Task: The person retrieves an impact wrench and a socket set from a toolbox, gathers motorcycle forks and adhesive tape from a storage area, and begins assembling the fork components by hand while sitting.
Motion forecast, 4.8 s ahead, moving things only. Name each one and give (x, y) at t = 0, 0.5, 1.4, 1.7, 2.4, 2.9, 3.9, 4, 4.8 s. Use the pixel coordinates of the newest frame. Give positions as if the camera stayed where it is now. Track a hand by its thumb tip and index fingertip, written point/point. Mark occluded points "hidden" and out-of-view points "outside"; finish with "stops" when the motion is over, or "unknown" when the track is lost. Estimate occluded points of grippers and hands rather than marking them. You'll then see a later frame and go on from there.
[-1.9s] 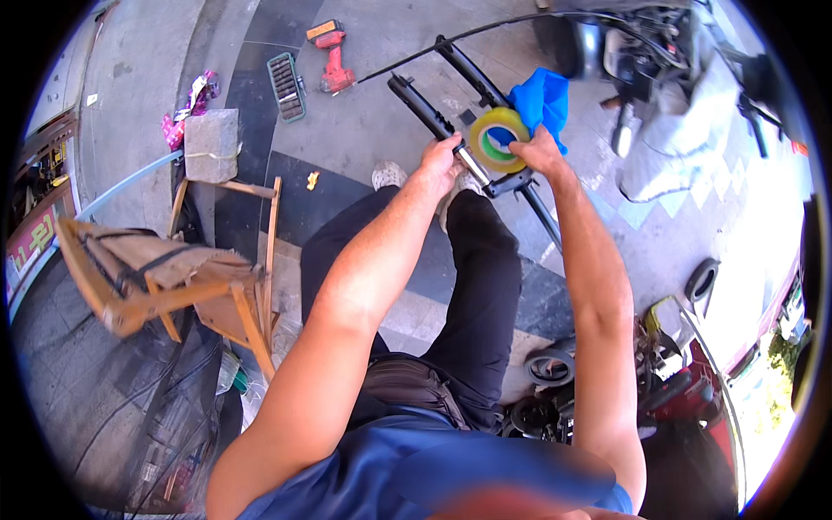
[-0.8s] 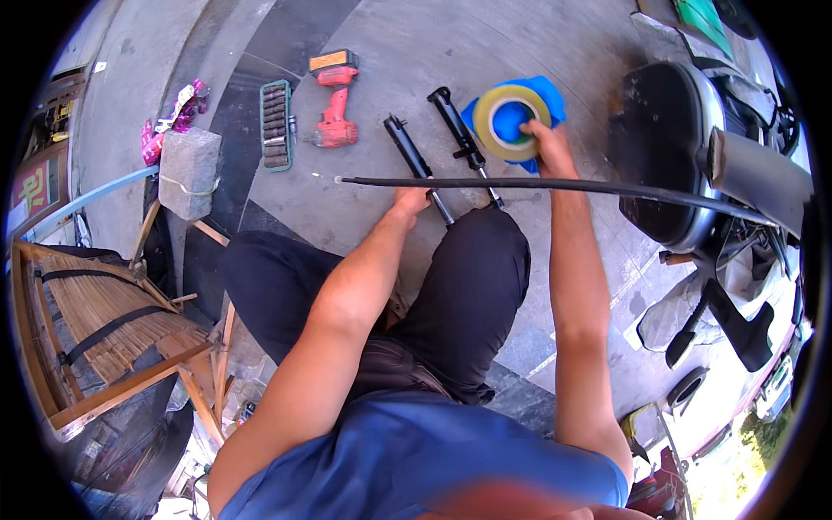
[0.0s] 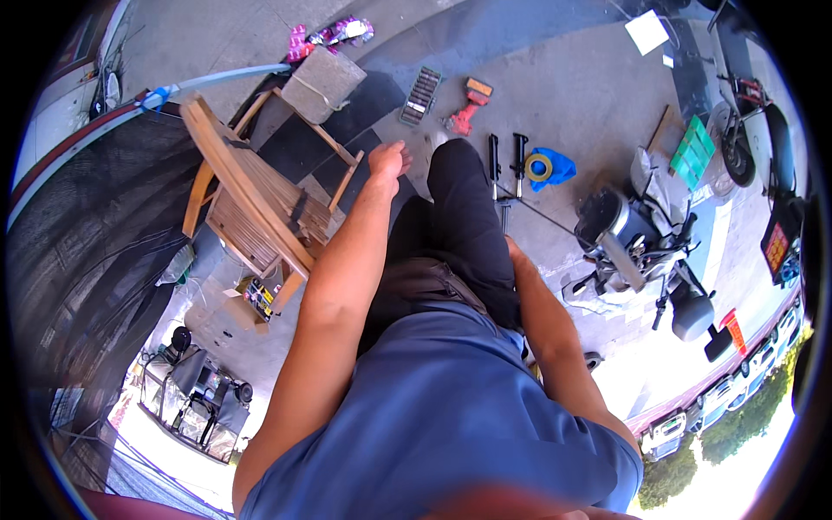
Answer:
left hand: (400, 141)/(401, 142) (274, 74)/(276, 82) unknown
right hand: (490, 230)/(484, 230) outside unknown

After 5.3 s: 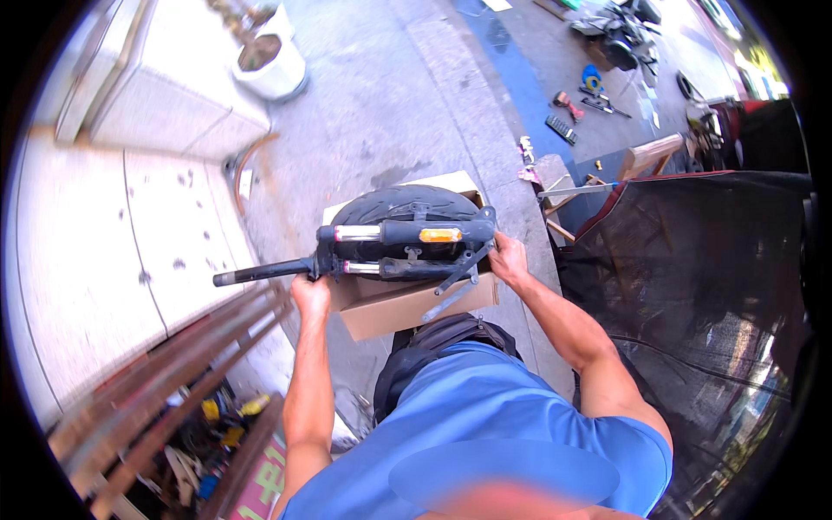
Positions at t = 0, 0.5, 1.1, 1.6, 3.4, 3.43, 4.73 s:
yellow printed cardboard box: (410, 266) (498, 66) (524, 18) (493, 38) (452, 29) (452, 29) hidden
fork with orange reflector: (370, 252) (487, 32) outside (477, 26) (447, 18) (447, 18) hidden
wheel with black tire: (406, 224) (521, 43) (540, 10) (494, 25) (459, 18) (459, 18) hidden
left hand: (327, 275)/(324, 269) (445, 10)/(441, 13) outside (454, 25)/(452, 25) (406, 110)/(403, 116) (396, 115)/(394, 121) (439, 392)/(450, 387)
right hand: (493, 250)/(491, 240) (559, 106)/(561, 104) (565, 44)/(566, 47) (527, 40)/(526, 39) (467, 41)/(462, 44) (461, 39)/(455, 42) (314, 276)/(314, 280)

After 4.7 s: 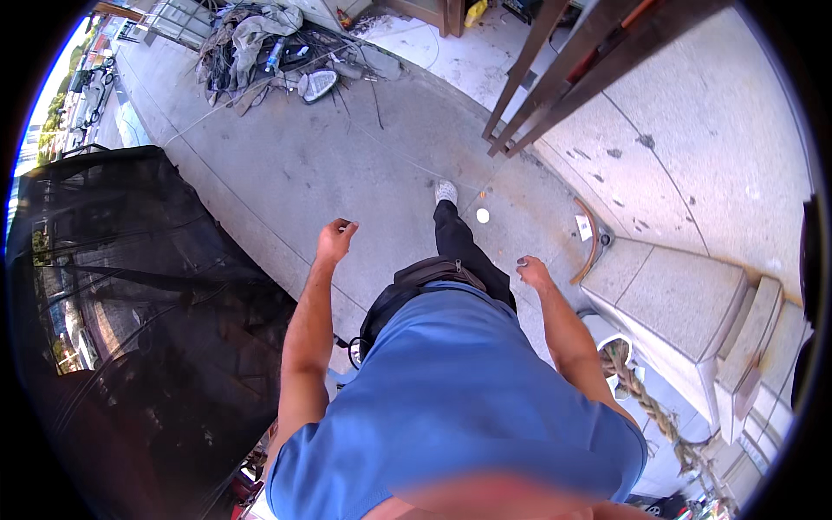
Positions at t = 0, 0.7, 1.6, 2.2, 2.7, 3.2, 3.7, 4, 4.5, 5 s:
left hand: (356, 228)/(349, 230) outside outside (463, 3)/(457, 5) (455, 7)/(451, 10) outside/(450, 0) outside outside outside outside
right hand: (517, 273)/(517, 265) (459, 13)/(459, 12) outside outside outside outside outside outside outside outside

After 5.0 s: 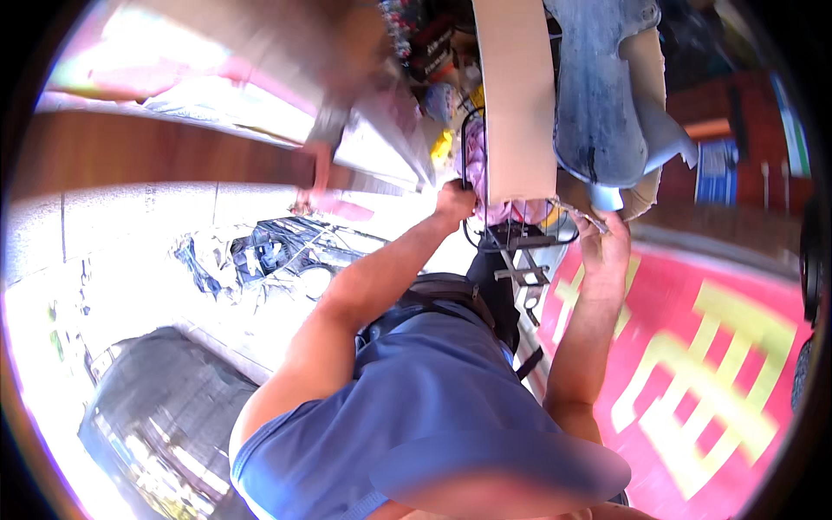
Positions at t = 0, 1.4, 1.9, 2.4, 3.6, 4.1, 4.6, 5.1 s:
wire basket with pink cloth: (501, 182) (495, 430) (520, 493) (517, 505) (495, 475) (497, 469) (496, 467) (490, 461)
torn cardboard box of parts: (566, 117) outside outside outside (418, 484) (420, 478) (454, 500) (454, 500)
dark gray plastic fender: (601, 91) outside outside outside (416, 492) (419, 487) (458, 509) (458, 509)
left hand: (470, 192)/(473, 190) (467, 435)/(472, 432) (514, 485)/(519, 483) (517, 500)/(520, 498) (501, 475)/(501, 473) (503, 466)/(503, 465) stops
right hand: (602, 204)/(598, 190) (390, 518)/(399, 514) outside outside (413, 473)/(413, 470) (408, 465)/(410, 461) (431, 499)/(430, 498) (458, 491)/(458, 490)

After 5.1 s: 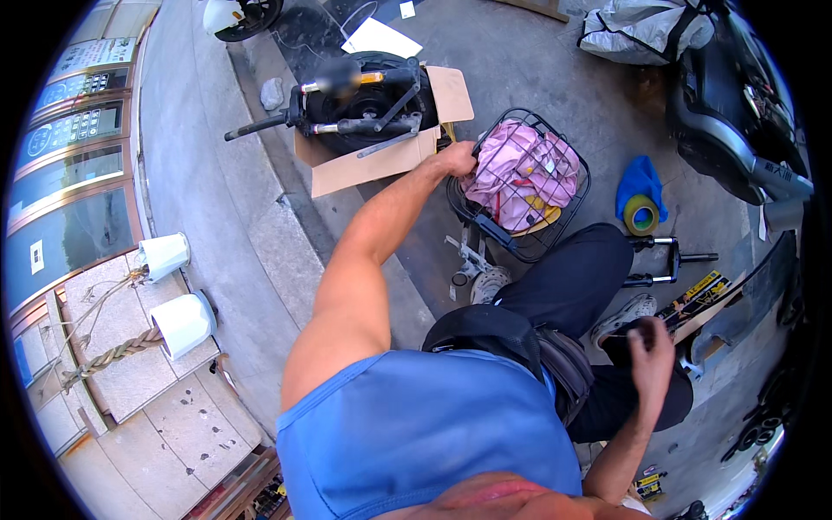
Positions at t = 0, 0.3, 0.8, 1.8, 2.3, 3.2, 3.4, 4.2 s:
fork with orange reflector: (331, 108) (331, 108) (331, 108) (331, 108) (331, 108) (342, 108) (345, 112) (489, 118)
wire basket with pink cloth: (520, 179) (505, 188) (437, 224) (416, 229) stops
left hand: (472, 161)/(478, 157) (449, 183)/(452, 173) (386, 207)/(393, 203) (404, 200)/(397, 179) (490, 213)/(487, 194) (351, 91)/(345, 63) (352, 97)/(345, 73) (524, 98)/(503, 93)
right hand: (633, 335)/(642, 324) (549, 370)/(562, 332) (520, 352)/(520, 331) (532, 371)/(540, 350) (510, 353)/(510, 356) (528, 363)/(527, 356) (521, 371)/(520, 361) (626, 331)/(627, 318)

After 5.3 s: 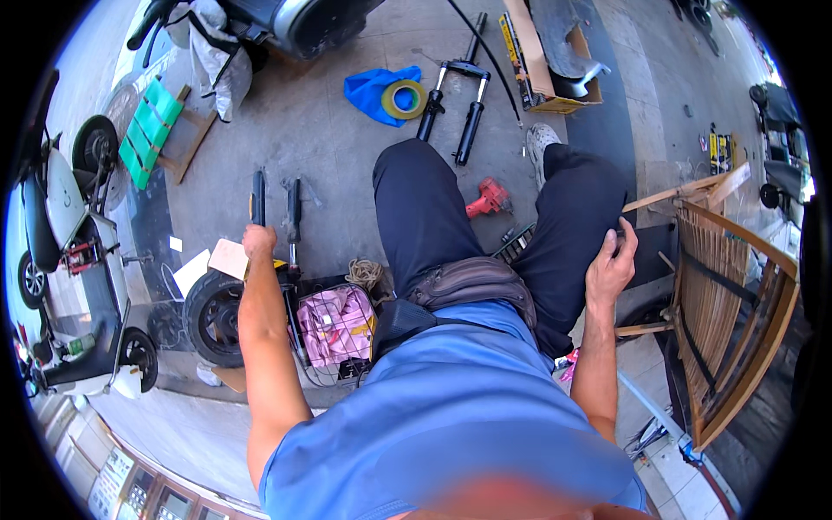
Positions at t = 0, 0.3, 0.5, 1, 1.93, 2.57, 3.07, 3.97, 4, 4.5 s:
yellow printed cardboard box: (234, 305) (234, 305) (234, 305) (234, 305) (234, 305) (201, 300) (191, 308) (207, 293) stops
fork with orange reflector: (277, 257) (279, 252) (278, 253) (291, 245) (292, 247) stops
dark gray plastic fender: (562, 32) (562, 32) (562, 32) (569, 26) (638, 97) (619, 104) (541, 154) (514, 158) (509, 155) (495, 135)
left hand: (268, 229)/(253, 231) (265, 227)/(248, 229) (268, 231)/(251, 237) (286, 203)/(275, 199) (302, 234)/(291, 234) (236, 277)/(220, 286) (223, 261)/(220, 276) (191, 293)/(178, 291) stops
right hand: (611, 233)/(621, 223) (579, 300)/(586, 289) (633, 258)/(642, 246) (571, 89)/(568, 73) (625, 139)/(628, 138) (628, 103)/(636, 91) (639, 119)/(649, 102) (612, 157)/(616, 132) (609, 161)/(612, 135) (553, 163)/(553, 139)

